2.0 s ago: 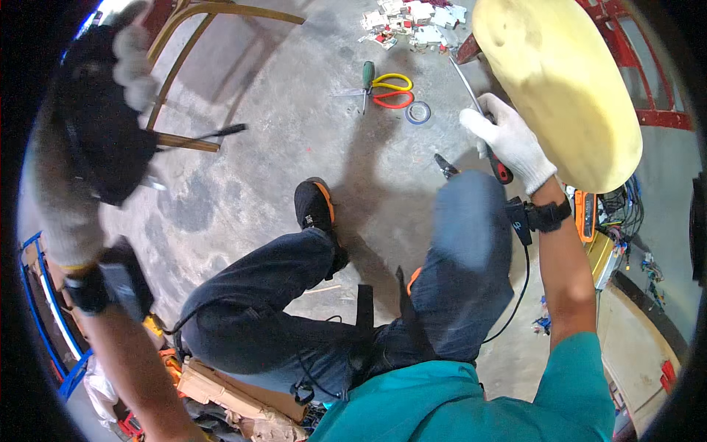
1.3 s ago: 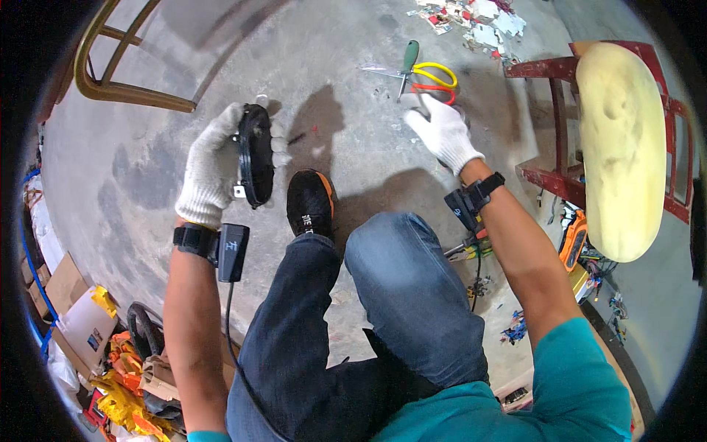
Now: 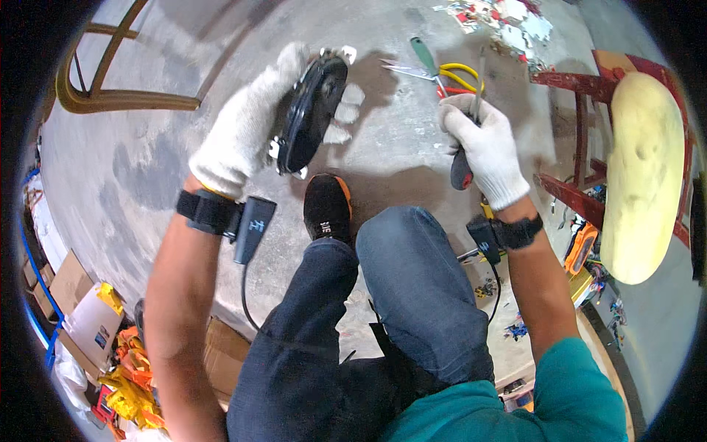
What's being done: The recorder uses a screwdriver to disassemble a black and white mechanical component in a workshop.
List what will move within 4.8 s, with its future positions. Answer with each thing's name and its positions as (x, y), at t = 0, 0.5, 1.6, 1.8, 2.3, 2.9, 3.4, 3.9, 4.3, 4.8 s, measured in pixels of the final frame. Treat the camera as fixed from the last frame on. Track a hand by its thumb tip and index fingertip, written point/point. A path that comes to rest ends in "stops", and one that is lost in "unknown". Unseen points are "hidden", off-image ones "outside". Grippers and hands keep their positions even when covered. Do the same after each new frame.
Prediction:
black oval component with white tabs: (313, 114) (497, 205) (504, 231) (503, 232) (496, 234) (487, 245) (486, 243) (485, 207) (456, 187) (487, 193)
screwdriver with black and red handle: (472, 127) (574, 226) (568, 231) (569, 230) (561, 225) (547, 225) (546, 225) (521, 222) (517, 221) (568, 252)
left hand: (289, 50)/(343, 63) (548, 165)/(530, 151) (546, 214)/(528, 204) (540, 212)/(531, 202) (538, 212)/(530, 204) (531, 247)/(533, 215) (531, 238)/(528, 206) (517, 194)/(514, 163) (495, 159)/(477, 118) (510, 174)/(505, 138)
right hand: (447, 111)/(444, 114) (541, 214)/(540, 200) (542, 225)/(547, 221) (542, 225)/(545, 218) (540, 219)/(541, 200) (532, 214)/(518, 210) (536, 210)/(517, 208) (515, 230)/(506, 210) (509, 240)/(517, 213) (562, 271)/(572, 249)

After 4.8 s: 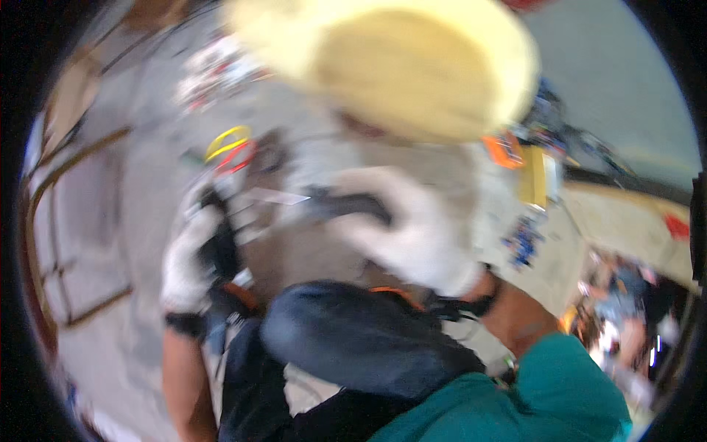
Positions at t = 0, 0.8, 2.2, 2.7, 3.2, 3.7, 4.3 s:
screwdriver with black and red handle: (326, 203) (308, 198) (304, 184) (300, 172) (298, 170) (296, 168) (289, 168)
left hand: (203, 219)/(215, 183) (215, 215)/(220, 175) (217, 210)/(216, 166) (219, 205)/(213, 166) stops
right hand: (340, 226)/(337, 193) (359, 237)/(347, 187) (358, 208)/(368, 130) (347, 177)/(362, 127) (343, 175)/(356, 140) (336, 175)/(350, 132) (325, 173)/(336, 132)

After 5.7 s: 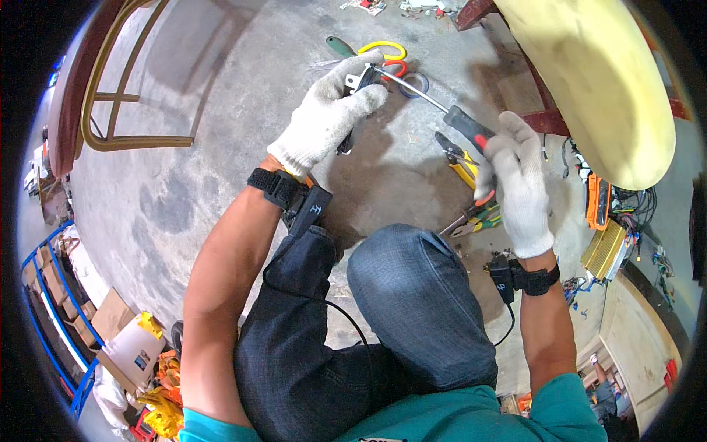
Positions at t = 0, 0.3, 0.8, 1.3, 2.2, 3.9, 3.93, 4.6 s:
black oval component with white tabs: (359, 104) (358, 104) (361, 106) (360, 106) (361, 108) (377, 142) (383, 144) (424, 135)
screwdriver with black and red handle: (454, 117) (457, 116) (460, 114) (460, 114) (462, 115) (480, 145) (483, 146) (458, 130)
left hand: (385, 93)/(382, 62) (386, 98)/(383, 63) (389, 97)/(388, 63) (387, 99)/(385, 67) (387, 100)/(389, 67) (381, 105)/(393, 105) (384, 108)/(396, 108) (354, 97)/(370, 101)
right hand: (484, 157)/(497, 129) (500, 143)/(504, 124) (493, 150)/(513, 116) (500, 144)/(519, 112) (496, 150)/(506, 125) (470, 168)/(464, 161) (467, 166)/(463, 161) (428, 156)/(413, 141)

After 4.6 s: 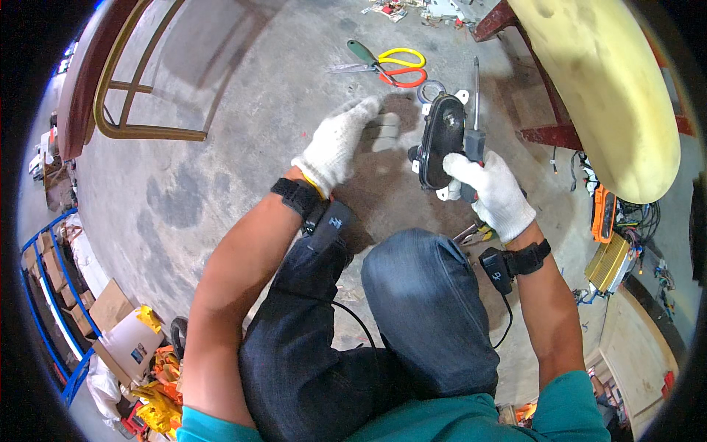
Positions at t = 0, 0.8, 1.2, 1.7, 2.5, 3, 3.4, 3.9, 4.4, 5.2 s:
black oval component with white tabs: (442, 143) (489, 162) (491, 150) (467, 129) (471, 137) (468, 140) (468, 141) (469, 150) (467, 151) (466, 156)
screwdriver with black and red handle: (475, 139) (520, 161) (521, 153) (506, 126) (508, 141) (505, 144) (504, 145) (506, 149) stops
left hand: (374, 101)/(388, 106) (349, 93)/(351, 87) (353, 89)/(352, 83) (406, 97)/(412, 84) (436, 115)/(440, 103) (437, 123)/(439, 109) (439, 126)/(438, 113) (444, 133)/(441, 119) (442, 127)/(446, 103) (446, 124)/(462, 121)
right hand: (446, 163)/(431, 148) (492, 182)/(492, 166) (491, 168)/(492, 157) (468, 154)/(469, 144) (475, 168)/(483, 157) (471, 173)/(481, 161) (470, 172)/(480, 160) (471, 178)/(477, 167) (470, 181)/(468, 163) (471, 188)/(461, 157)

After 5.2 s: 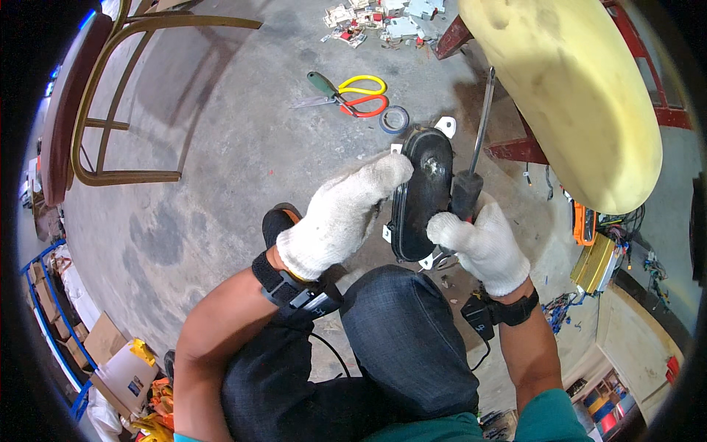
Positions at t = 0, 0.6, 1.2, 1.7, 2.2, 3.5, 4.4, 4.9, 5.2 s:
black oval component with white tabs: (422, 193) (402, 182) (357, 152) (357, 154) (358, 154) stops
screwdriver with black and red handle: (470, 178) (450, 172) (453, 186) (458, 197) (460, 200) (462, 199) (469, 201) (468, 195) (481, 182)
left hand: (396, 165)/(418, 155) (373, 144)/(403, 137) (325, 108)/(380, 114) (322, 109)/(376, 116) (319, 111)/(375, 117) (327, 106)/(382, 116) (334, 111)/(382, 122) (328, 109)/(370, 113) (332, 113)/(376, 118)
right hand: (428, 226)/(420, 193) (408, 212)/(404, 212) (460, 227)/(459, 194) (482, 250)/(488, 203) (482, 255)/(493, 207) (484, 258)/(498, 208) (494, 259)/(502, 212) (497, 253)/(544, 200) (528, 237)/(569, 182)

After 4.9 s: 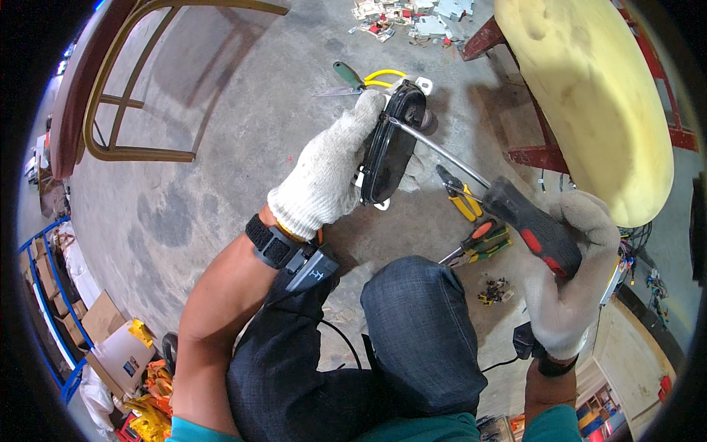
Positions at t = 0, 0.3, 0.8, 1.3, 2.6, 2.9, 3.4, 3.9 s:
black oval component with white tabs: (393, 144) (395, 147) (397, 147) (395, 146) (390, 154) (374, 146) (365, 154) (366, 149)
screwdriver with black and red handle: (499, 194) (509, 184) (507, 189) (501, 181) (487, 179) (468, 162) (444, 168) (447, 166)
left hand: (365, 98)/(403, 106) (371, 101)/(409, 112) (377, 103)/(408, 103) (379, 105)/(406, 113) (378, 114)/(407, 117) (368, 112)/(384, 107) (363, 121)/(374, 116) (362, 116)/(377, 116)
right hand: (522, 254)/(570, 206) (551, 240)/(591, 192) (545, 241)/(590, 196) (540, 222)/(584, 171) (534, 204)/(550, 180) (502, 197)/(528, 166) (483, 183)/(482, 178) (481, 186)/(489, 171)

